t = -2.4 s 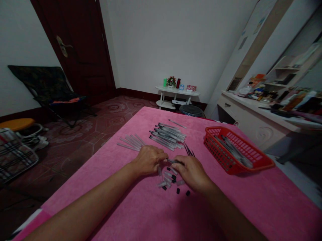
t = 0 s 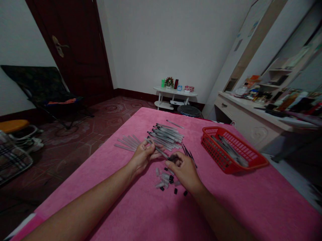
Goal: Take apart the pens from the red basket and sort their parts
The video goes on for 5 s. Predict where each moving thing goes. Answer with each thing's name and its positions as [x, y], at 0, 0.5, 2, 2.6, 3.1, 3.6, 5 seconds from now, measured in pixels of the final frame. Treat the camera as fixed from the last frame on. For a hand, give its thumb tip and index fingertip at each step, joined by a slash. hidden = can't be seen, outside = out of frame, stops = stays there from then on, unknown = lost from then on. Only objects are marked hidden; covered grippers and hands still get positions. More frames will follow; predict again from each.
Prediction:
translucent gray pen barrel: [158, 149] [159, 150] [155, 148] [149, 144] [140, 142] [132, 148] hidden
thin black ink refill: hidden hidden [166, 166] [187, 157] [188, 156] hidden hidden
left hand: [158, 144]/[153, 143] [158, 145]/[154, 143] [155, 141]/[153, 143] [148, 136]/[147, 139] [140, 135]/[140, 137] [131, 152]/[137, 150] [169, 162]/[170, 156]
right hand: [167, 161]/[169, 163] [168, 159]/[168, 165] [160, 167]/[160, 174] [187, 151]/[186, 146] [189, 150]/[189, 144] [187, 152]/[184, 148] [171, 158]/[177, 168]

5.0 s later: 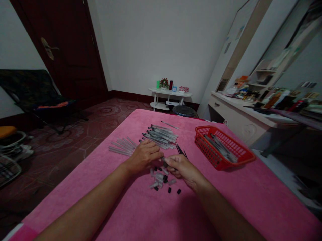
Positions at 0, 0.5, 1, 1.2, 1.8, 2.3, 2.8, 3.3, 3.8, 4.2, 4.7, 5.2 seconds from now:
translucent gray pen barrel: [161, 159] [153, 142] [156, 146] [154, 144] [157, 148] [156, 148] [157, 148] [157, 148] [156, 148] [152, 145] stops
thin black ink refill: hidden hidden hidden hidden hidden hidden hidden hidden hidden [162, 156] [172, 165] [188, 158]
left hand: [163, 162]/[163, 156] [155, 142]/[156, 149] [153, 137]/[151, 136] [151, 139]/[149, 138] [154, 140]/[151, 141] [154, 140]/[151, 141] [154, 141]/[151, 141] [154, 141]/[151, 142] [153, 141]/[151, 142] [150, 138]/[148, 140] stops
right hand: [164, 157]/[170, 167] [169, 159]/[168, 161] [168, 153]/[164, 155] [167, 152]/[164, 162] [168, 153]/[168, 161] [167, 155]/[169, 157] [168, 157]/[168, 158] [167, 155]/[167, 161] [167, 159]/[170, 162] [163, 169]/[165, 167] [188, 176]/[188, 179] [198, 165]/[199, 168]

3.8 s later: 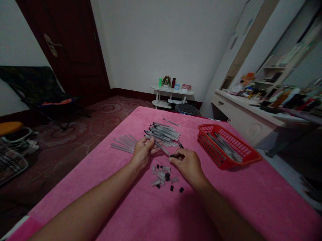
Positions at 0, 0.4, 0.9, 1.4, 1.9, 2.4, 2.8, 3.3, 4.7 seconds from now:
translucent gray pen barrel: [159, 145] [155, 143] [154, 143] [153, 142] [134, 141] hidden hidden hidden hidden
thin black ink refill: hidden [164, 154] [175, 163] [191, 157] [188, 155] hidden hidden hidden hidden
left hand: [156, 138]/[154, 140] [152, 135]/[150, 138] [152, 135]/[150, 136] [151, 134]/[150, 135] [133, 141]/[137, 140] [130, 153]/[132, 149] [160, 154]/[166, 145] [160, 149]/[166, 144] [118, 128]/[127, 128]
right hand: [170, 157]/[172, 160] [165, 167]/[168, 165] [191, 175]/[191, 178] [201, 164]/[201, 167] [191, 161]/[200, 167] [187, 159]/[191, 163] [175, 159]/[172, 158] [172, 161]/[169, 163] [139, 147]/[143, 147]

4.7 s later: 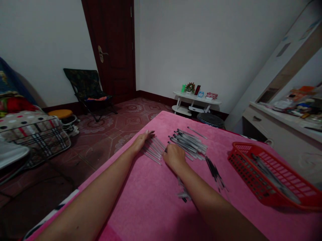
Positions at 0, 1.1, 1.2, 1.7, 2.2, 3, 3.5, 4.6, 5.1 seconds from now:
translucent gray pen barrel: hidden [181, 150] [180, 150] [180, 152] [185, 159] [169, 143] [185, 159] [182, 162] [183, 164]
left hand: [149, 130]/[155, 131] [159, 142]/[164, 142] [158, 144]/[163, 144] [155, 147]/[163, 146] [184, 151]/[189, 149] [173, 141]/[172, 143] [179, 162]/[186, 157] [182, 166]/[184, 163] [183, 167]/[184, 164]
right hand: [165, 152]/[168, 152] [194, 157]/[192, 157] [192, 158]/[190, 158] [190, 160]/[190, 157] [188, 168]/[187, 175] [187, 179]/[186, 181] [202, 162]/[200, 172] [197, 167]/[198, 172] [198, 169]/[197, 172]

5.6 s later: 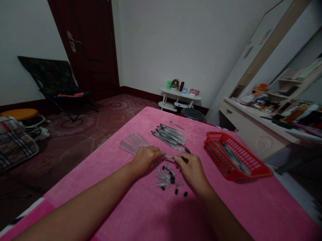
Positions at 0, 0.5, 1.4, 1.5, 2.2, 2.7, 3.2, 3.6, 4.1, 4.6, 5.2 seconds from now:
translucent gray pen barrel: [162, 155] [162, 155] [162, 156] [162, 155] [156, 145] [160, 148] [163, 154] [161, 148] [146, 137] [144, 129] [144, 135]
thin black ink refill: hidden hidden hidden hidden hidden hidden hidden [170, 158] [184, 150] [193, 145] [198, 153]
left hand: [162, 158]/[163, 155] [162, 158]/[164, 156] [162, 158]/[163, 156] [161, 157]/[162, 156] [157, 140]/[154, 139] [165, 152]/[167, 152] [162, 156]/[165, 154] [162, 149]/[166, 151] [142, 133]/[148, 134] [147, 130]/[148, 128] [149, 135]/[146, 126]
right hand: [175, 156]/[176, 164] [173, 158]/[174, 159] [175, 159]/[175, 163] [178, 158]/[177, 160] [169, 158]/[169, 162] [180, 150]/[176, 155] [172, 158]/[173, 163] [169, 163]/[170, 168] [185, 157]/[186, 159] [189, 153]/[190, 155] [198, 160]/[196, 156]

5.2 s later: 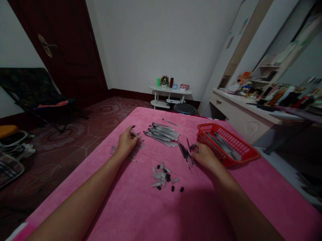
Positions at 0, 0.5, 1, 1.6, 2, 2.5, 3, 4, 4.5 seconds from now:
translucent gray pen barrel: [157, 139] [157, 139] [157, 139] [158, 140] [162, 149] [160, 157] [145, 135] [153, 146] [154, 146]
thin black ink refill: [189, 147] [187, 148] [181, 149] stops
left hand: [141, 136]/[137, 127] [139, 138]/[136, 135] [144, 140]/[140, 141] [143, 140]/[141, 140] [157, 149]/[159, 145] [162, 162]/[164, 157] [144, 134]/[146, 139] [150, 140]/[147, 140] [150, 140]/[146, 140]
right hand: [192, 154]/[190, 150] [189, 155]/[189, 157] [171, 152]/[168, 151] [170, 147]/[171, 146] [175, 154]/[174, 154] [164, 156]/[167, 165] [174, 159]/[175, 158] [166, 152]/[165, 161] [164, 157]/[166, 156]

